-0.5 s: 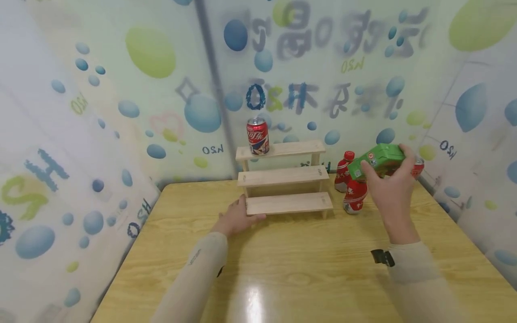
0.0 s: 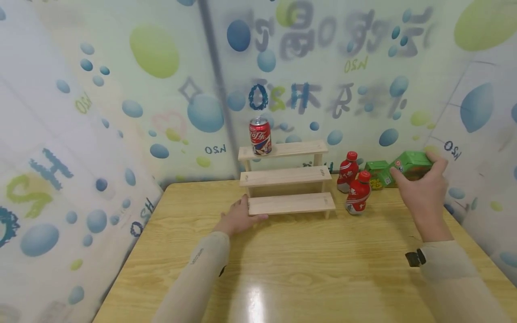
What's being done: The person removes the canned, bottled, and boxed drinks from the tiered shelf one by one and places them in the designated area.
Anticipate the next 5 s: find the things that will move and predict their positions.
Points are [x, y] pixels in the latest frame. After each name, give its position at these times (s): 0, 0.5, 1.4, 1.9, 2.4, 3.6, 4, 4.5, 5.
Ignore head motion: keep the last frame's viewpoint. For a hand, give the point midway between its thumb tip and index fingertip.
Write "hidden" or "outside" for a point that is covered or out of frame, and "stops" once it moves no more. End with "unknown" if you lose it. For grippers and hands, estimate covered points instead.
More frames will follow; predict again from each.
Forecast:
green drink carton: [410, 167] [394, 181] [385, 195] stops
right hand: [407, 161] [396, 173] [386, 188] [385, 189] [384, 188] [384, 180] [380, 136] [311, 110] [273, 122]

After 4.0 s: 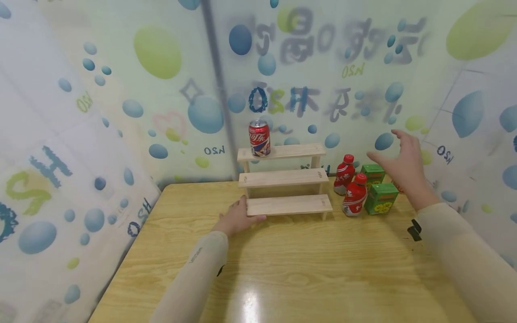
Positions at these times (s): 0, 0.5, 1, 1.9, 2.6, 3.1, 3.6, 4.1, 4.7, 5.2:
red cola can with blue artwork: [259, 139] [259, 139] [259, 139] [260, 139] [263, 139] [281, 130] [309, 129] [348, 130] [396, 140] [430, 163]
right hand: [377, 139] [310, 113] [272, 124] [256, 132] [259, 132] [276, 123] [305, 122] [345, 122] [395, 133] [427, 158]

